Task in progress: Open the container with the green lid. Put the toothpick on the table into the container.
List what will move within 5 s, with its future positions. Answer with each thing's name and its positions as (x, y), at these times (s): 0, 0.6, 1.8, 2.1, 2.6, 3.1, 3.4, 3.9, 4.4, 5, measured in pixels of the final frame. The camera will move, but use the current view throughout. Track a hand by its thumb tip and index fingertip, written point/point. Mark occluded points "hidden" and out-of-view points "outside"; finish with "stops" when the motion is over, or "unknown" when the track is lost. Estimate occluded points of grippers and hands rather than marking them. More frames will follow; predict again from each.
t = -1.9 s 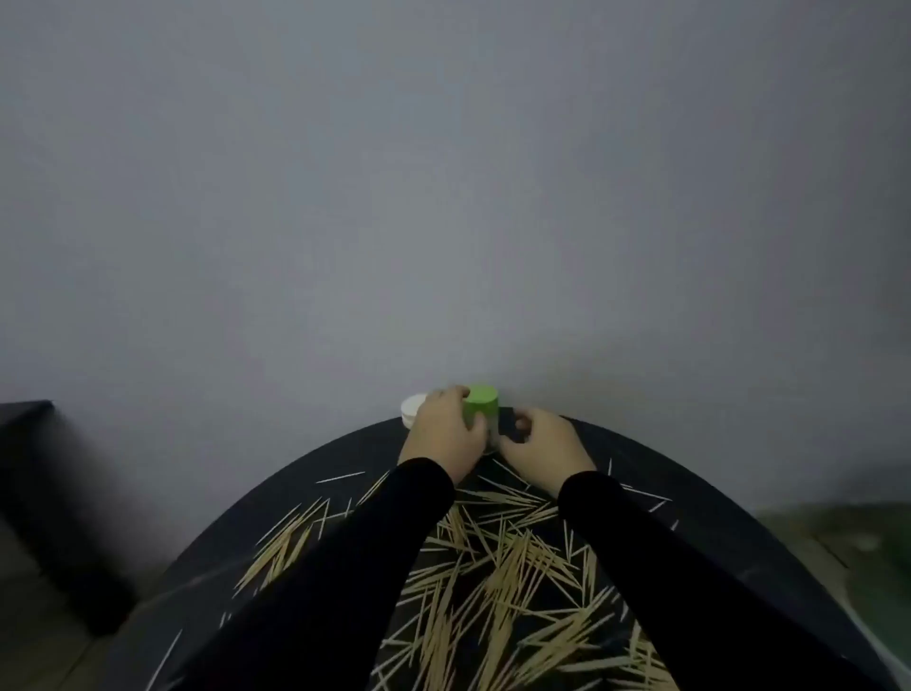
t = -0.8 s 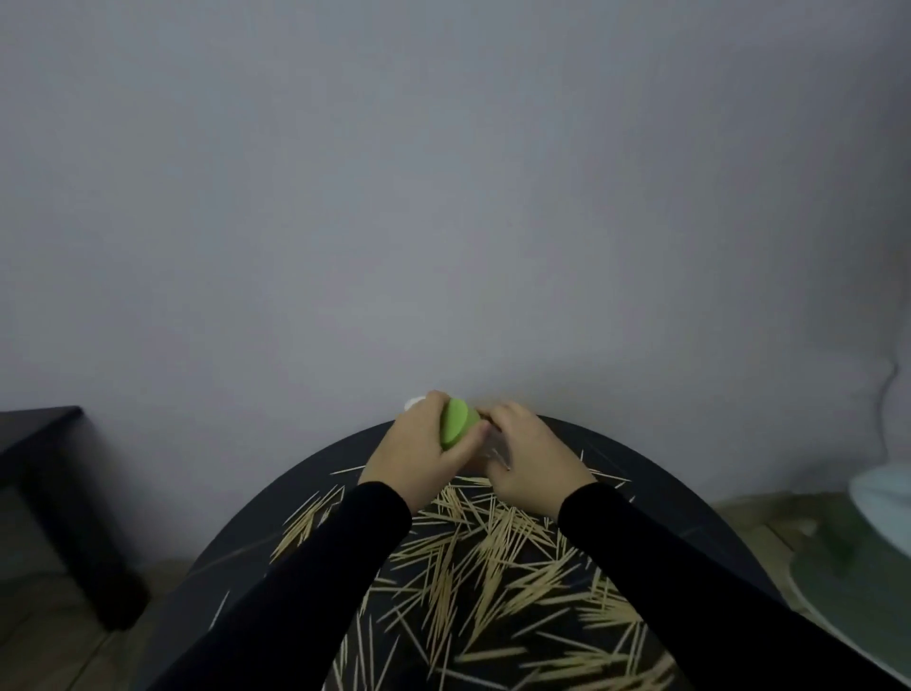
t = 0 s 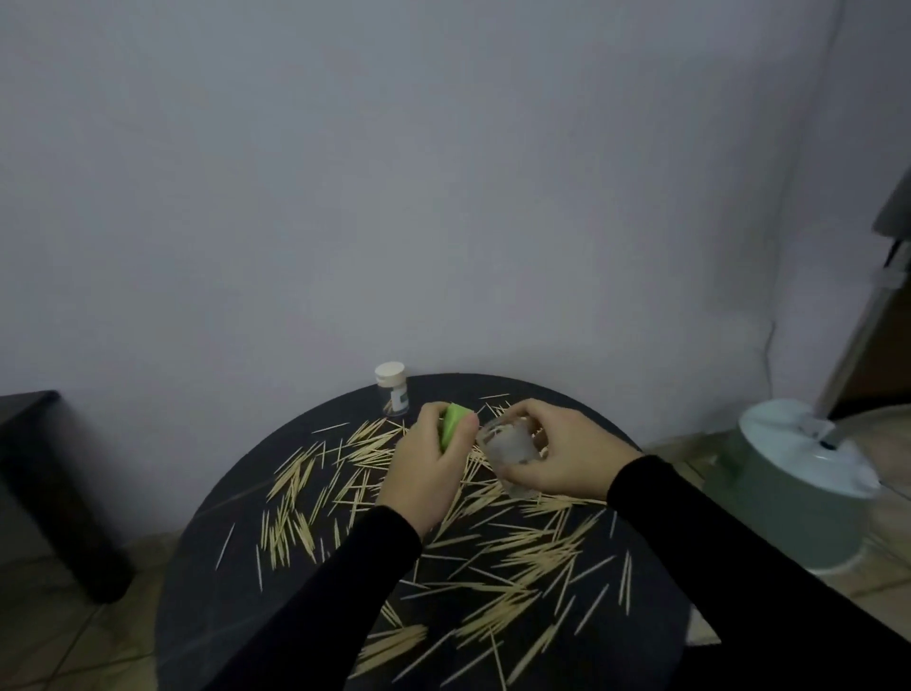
green lid: (454, 425) (605, 611) (590, 611) (586, 620) stops
clear plastic container: (508, 443) (649, 571) (635, 568) (634, 573) (627, 569) (619, 566) stops
left hand: (475, 411)/(471, 417) (626, 630)/(612, 580) (606, 623)/(606, 555) (656, 605)/(628, 516) (641, 604)/(612, 513) (535, 680)/(495, 624) (517, 615)/(498, 596) (547, 569)/(518, 526) (536, 527)/(525, 523) (533, 515)/(525, 511)
right hand: (489, 468)/(494, 419) (648, 581)/(618, 533) (606, 534)/(585, 533) (602, 539)/(602, 547) (597, 536)/(589, 537) (590, 538)/(576, 535) (585, 545)/(577, 539) (563, 537)/(546, 516) (558, 524)/(539, 516) (559, 520)/(551, 514)

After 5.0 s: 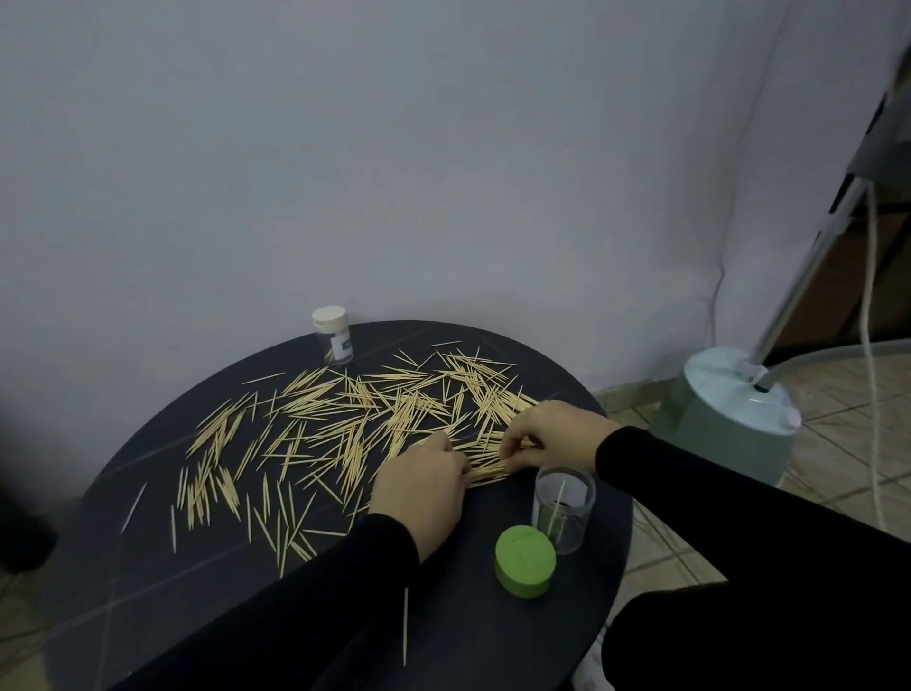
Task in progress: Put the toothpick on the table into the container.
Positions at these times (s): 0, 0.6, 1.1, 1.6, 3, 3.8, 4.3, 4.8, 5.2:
small bunch of toothpicks: (491, 464) (510, 433) (540, 388) (562, 437) hidden hidden hidden hidden hidden
small bunch of toothpicks: hidden hidden hidden hidden hidden (499, 447) (509, 439) (515, 432) (545, 394)
left hand: (477, 460)/(469, 457) (470, 429)/(468, 431) (507, 395)/(516, 396) (547, 453)/(555, 446) (501, 479)/(497, 478) (489, 447)/(478, 446) (478, 438)/(476, 437) (473, 424)/(473, 425) (503, 389)/(505, 391)
right hand: (504, 465)/(497, 459) (521, 433)/(520, 430) (539, 415)/(537, 412) (561, 464)/(563, 459) (547, 456)/(541, 454) (508, 443)/(500, 432) (518, 428)/(515, 422) (523, 430)/(523, 424) (544, 408)/(546, 410)

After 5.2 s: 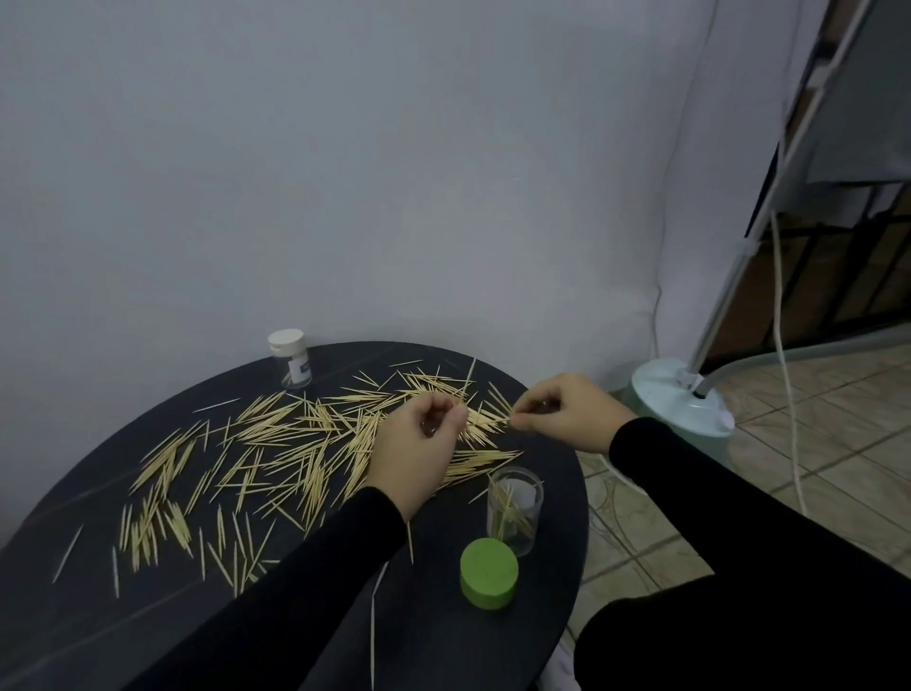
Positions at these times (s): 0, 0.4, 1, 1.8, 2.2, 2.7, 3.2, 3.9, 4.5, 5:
small bunch of toothpicks: (503, 407) (529, 449) (525, 477) (501, 492) hidden hidden hidden hidden hidden hidden
small bunch of toothpicks: hidden hidden hidden hidden hidden (476, 456) (473, 456) (472, 451) (477, 443) (492, 389)
left hand: (463, 405)/(465, 407) (495, 449)/(502, 443) (510, 475)/(508, 463) (501, 532)/(500, 459) (478, 485)/(475, 478) (462, 462)/(458, 458) (457, 452)/(451, 452) (445, 441)/(445, 440) (446, 433)/(446, 433) (459, 389)/(464, 384)
right hand: (503, 421)/(504, 424) (545, 438)/(550, 450) (529, 460)/(545, 474) (478, 462)/(489, 456) (521, 481)/(515, 473) (496, 450)/(484, 446) (482, 453)/(472, 443) (481, 444)/(483, 442) (483, 440)/(484, 439) (492, 405)/(491, 407)

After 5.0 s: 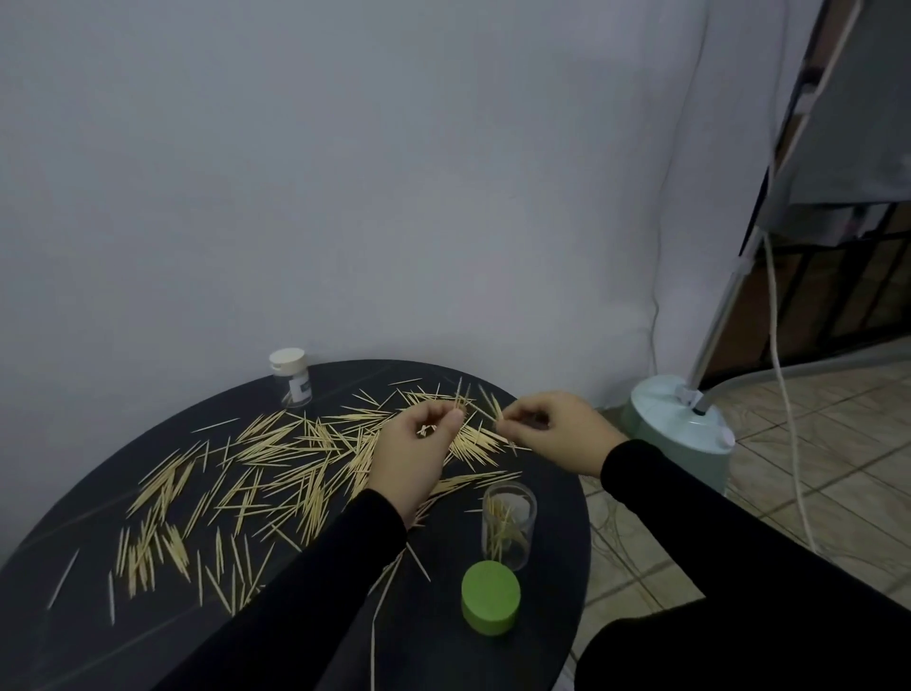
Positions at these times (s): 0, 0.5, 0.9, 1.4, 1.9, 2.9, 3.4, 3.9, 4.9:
small bunch of toothpicks: (492, 409) (515, 471) (507, 505) hidden hidden hidden hidden hidden hidden
small bunch of toothpicks: hidden hidden hidden hidden (476, 478) (481, 462) (501, 444) (505, 485) hidden
left hand: (459, 409)/(464, 404) (484, 459)/(492, 452) (501, 485)/(503, 476) (457, 476)/(451, 460) (454, 472)/(453, 463) (448, 458)/(448, 453) (481, 429)/(487, 418) (493, 481)/(499, 475) (519, 530)/(507, 477)
right hand: (492, 425)/(491, 426) (505, 487)/(507, 487) (502, 501)/(495, 494) (502, 461)/(490, 460) (493, 489)/(474, 464) (490, 452)/(490, 453) (495, 447)/(494, 450) (503, 484)/(498, 480) (512, 513)/(498, 491)

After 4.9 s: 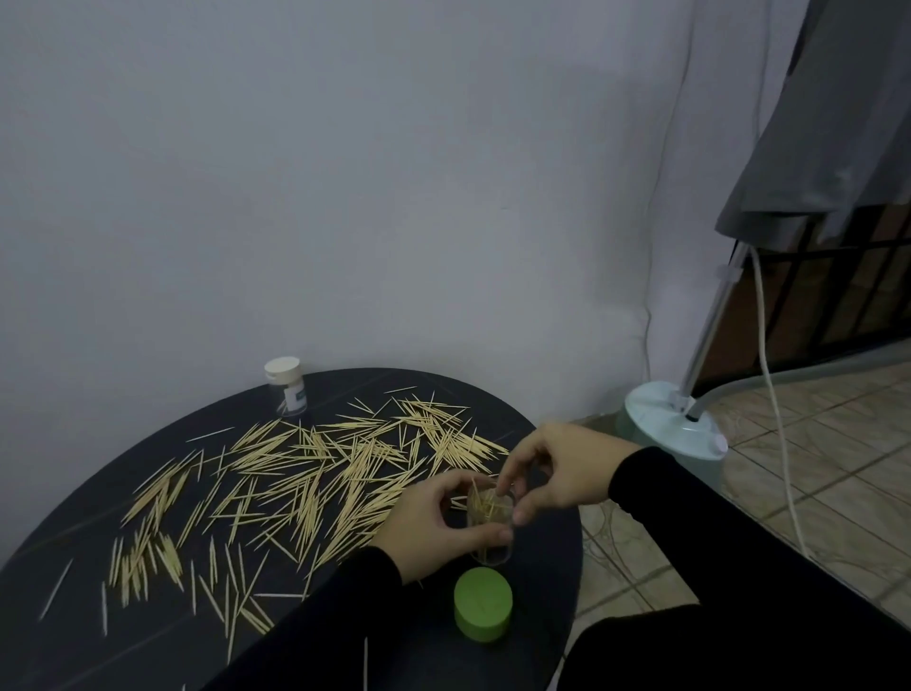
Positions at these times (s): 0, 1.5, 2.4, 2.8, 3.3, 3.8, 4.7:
left hand: (511, 536)/(499, 484) (455, 490)/(454, 482) (452, 452)/(469, 438) (444, 452)/(452, 448) (456, 482)/(455, 454) (449, 469)/(448, 463) (433, 448)/(438, 444)
right hand: (503, 519)/(490, 498) (480, 466)/(482, 452) (506, 465)/(506, 450) (486, 457)/(487, 453) (446, 446)/(454, 437) (452, 448)/(456, 452) (457, 452)/(459, 452)

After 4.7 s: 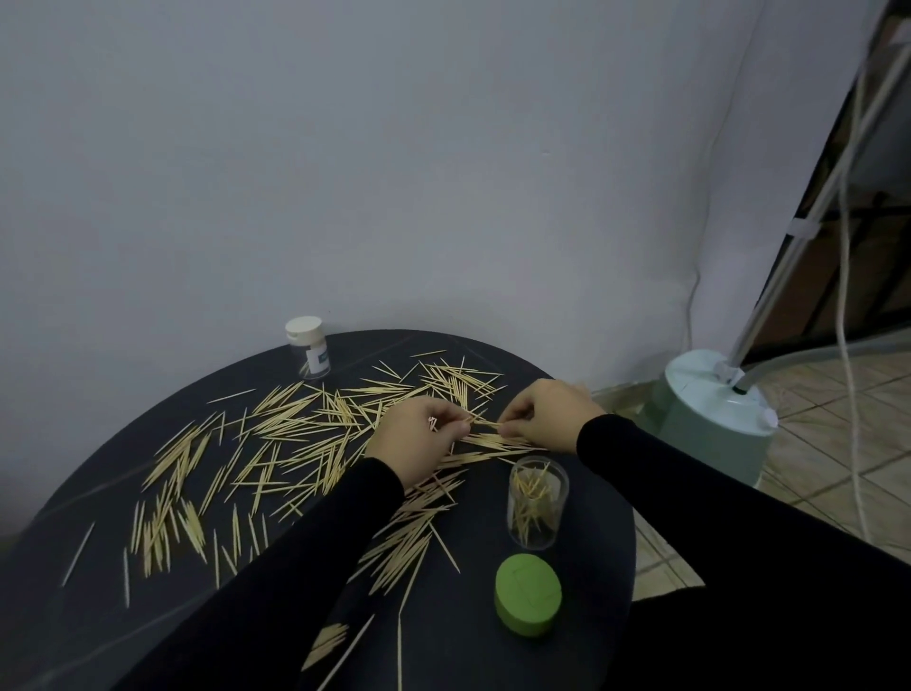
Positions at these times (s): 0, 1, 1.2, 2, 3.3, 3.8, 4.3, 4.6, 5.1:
small bunch of toothpicks: (487, 423) (525, 397) (538, 422) (537, 482) hidden hidden hidden hidden hidden
small bunch of toothpicks: (458, 429) (488, 385) (513, 423) hidden hidden hidden hidden hidden hidden
small bunch of toothpicks: hidden hidden hidden hidden (498, 445) (491, 446) (493, 449) (499, 426) (538, 395)
left hand: (469, 420)/(474, 415) (484, 377)/(490, 368) (507, 415)/(512, 407) (529, 457)/(541, 446) (476, 442)/(472, 436) (478, 445)/(478, 439) (473, 440)/(471, 432) (473, 428)/(475, 427) (492, 379)/(503, 381)
right hand: (494, 424)/(495, 424) (512, 413)/(511, 409) (531, 452)/(526, 436) (551, 509)/(524, 462) (524, 463)/(523, 457) (497, 444)/(489, 433) (501, 438)/(501, 435) (501, 434)/(500, 428) (522, 413)/(524, 411)

